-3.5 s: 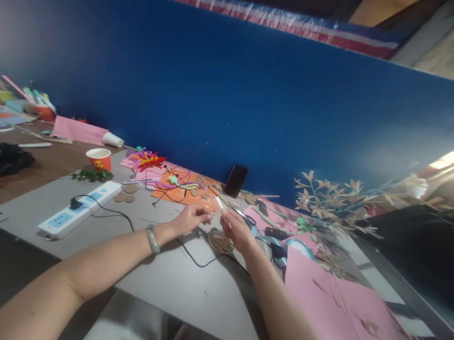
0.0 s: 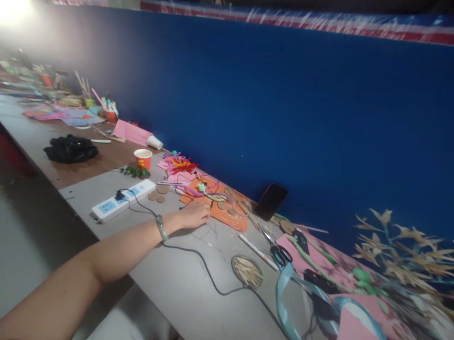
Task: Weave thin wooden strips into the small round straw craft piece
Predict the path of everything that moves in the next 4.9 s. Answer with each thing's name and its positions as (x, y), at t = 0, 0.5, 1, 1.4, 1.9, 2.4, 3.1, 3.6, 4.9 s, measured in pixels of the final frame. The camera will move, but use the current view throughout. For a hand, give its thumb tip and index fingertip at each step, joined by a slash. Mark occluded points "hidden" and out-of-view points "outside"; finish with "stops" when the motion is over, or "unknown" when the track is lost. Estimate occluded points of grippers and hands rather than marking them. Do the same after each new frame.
long dried bamboo strip: hidden hidden hidden hidden hidden hidden (258, 218) (267, 216) (223, 197)
left hand: (209, 218)/(206, 221) (204, 206)/(206, 209) (257, 234)/(250, 239) (262, 234)/(258, 246) (230, 224)/(222, 226) (212, 221)/(215, 218) (217, 228)/(217, 227) (222, 228)/(222, 229) (221, 219)/(220, 226)

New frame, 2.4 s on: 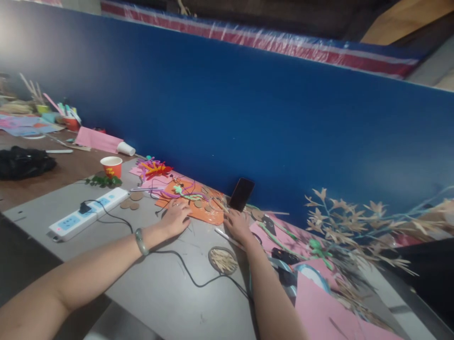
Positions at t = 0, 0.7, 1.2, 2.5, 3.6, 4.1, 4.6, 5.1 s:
long dried bamboo strip: hidden (231, 210) (236, 206) (196, 194) (208, 193) (211, 193) (212, 192) (214, 195)
left hand: (189, 219)/(192, 216) (194, 225)/(194, 224) (197, 224)/(198, 225) (196, 215)/(196, 222) (203, 224)/(201, 227) (202, 223)/(202, 227) (203, 228)/(198, 227) (203, 223)/(205, 227)
right hand: (226, 218)/(224, 215) (239, 212)/(240, 213) (249, 209)/(246, 212) (197, 221)/(200, 225) (202, 213)/(204, 219) (202, 215)/(205, 219) (201, 218)/(203, 221) (206, 217)/(208, 218)

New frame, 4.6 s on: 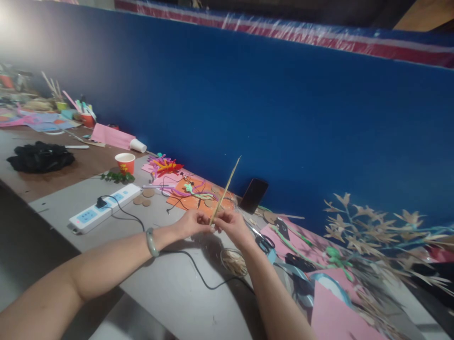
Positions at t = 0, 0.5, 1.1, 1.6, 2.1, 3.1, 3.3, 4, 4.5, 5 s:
black-handled scissors: (261, 239) (261, 239) (261, 239) (261, 239) (261, 239) (259, 237) (259, 237) (259, 234) (220, 233) (223, 235)
long dried bamboo strip: (225, 193) (226, 196) (228, 196) (222, 196) (215, 200) (212, 206) (212, 205) (213, 203) (216, 206) (222, 208)
left hand: (215, 229)/(209, 227) (215, 224)/(216, 228) (213, 224)/(215, 227) (212, 225)/(213, 220) (210, 218)/(214, 223) (207, 215)/(208, 215) (207, 217)/(208, 215) (207, 212)/(201, 206) (207, 214)/(201, 212) (209, 220)/(209, 225)
right hand: (213, 218)/(215, 222) (219, 218)/(219, 219) (216, 216)/(220, 219) (213, 219)/(213, 223) (208, 219)/(209, 229) unknown

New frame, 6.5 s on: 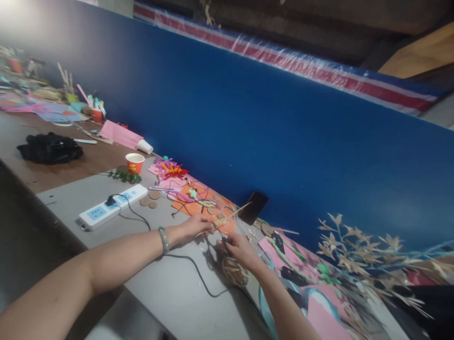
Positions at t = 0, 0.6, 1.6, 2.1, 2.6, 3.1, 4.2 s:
black-handled scissors: (223, 238) (225, 240) (228, 204) (230, 204) (272, 222) (242, 224) (236, 231)
long dried bamboo strip: (224, 221) (225, 222) (208, 229) (205, 229) (217, 228) (220, 226) (222, 233)
left hand: (213, 227)/(213, 232) (215, 229)/(214, 233) (216, 224)/(210, 221) (210, 223)/(208, 222) (214, 228)/(213, 221) (218, 224)/(214, 221) (224, 234)/(220, 242)
right hand: (219, 240)/(230, 248) (222, 245)/(231, 252) (226, 207)/(231, 209) (227, 209)/(231, 211) (272, 229)/(277, 231) (228, 225)/(235, 228) (224, 232)/(231, 233)

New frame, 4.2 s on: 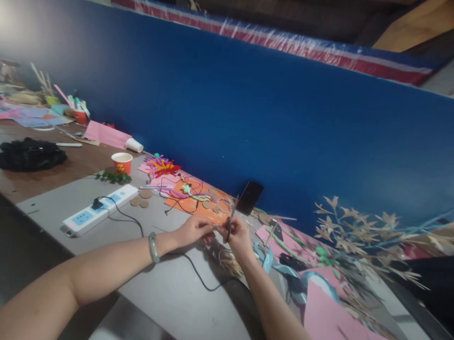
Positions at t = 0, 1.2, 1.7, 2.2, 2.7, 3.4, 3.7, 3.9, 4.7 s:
black-handled scissors: (230, 223) (221, 233) (221, 233) (221, 235) (221, 236) (221, 236) (225, 229) (230, 224) (230, 222)
long dried bamboo strip: (216, 227) (208, 220) (208, 220) (208, 220) (206, 222) (206, 223) (206, 220) (211, 223) (213, 226)
left hand: (217, 227)/(215, 235) (206, 216)/(206, 220) (208, 218)/(206, 224) (210, 219)/(207, 225) (209, 222)/(206, 227) (210, 224)/(207, 229) (210, 219)/(207, 226) (213, 224)/(212, 230) (213, 222)/(209, 227)
right hand: (217, 225)/(226, 225) (213, 241)/(226, 237) (214, 241)/(227, 239) (214, 241)/(227, 240) (215, 241)/(226, 245) (215, 244)/(226, 247) (218, 232)/(227, 238) (219, 225)/(227, 229) (216, 229)/(224, 226)

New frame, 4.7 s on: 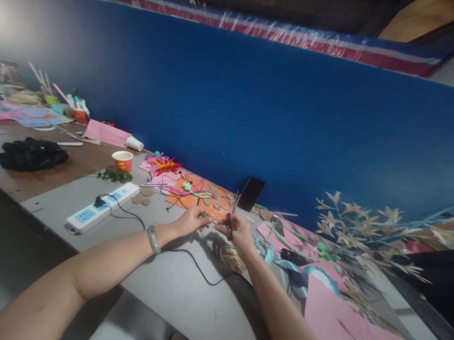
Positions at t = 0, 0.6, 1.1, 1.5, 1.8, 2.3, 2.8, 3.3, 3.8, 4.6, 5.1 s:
left hand: (214, 219)/(210, 223) (216, 217)/(208, 230) (218, 221)/(207, 230) (217, 227)/(214, 229) (215, 217)/(213, 223) (215, 225)/(208, 228) (210, 221)/(211, 217) (215, 226)/(210, 218) (219, 227)/(215, 227) (217, 231)/(215, 228) (215, 235)/(214, 232)

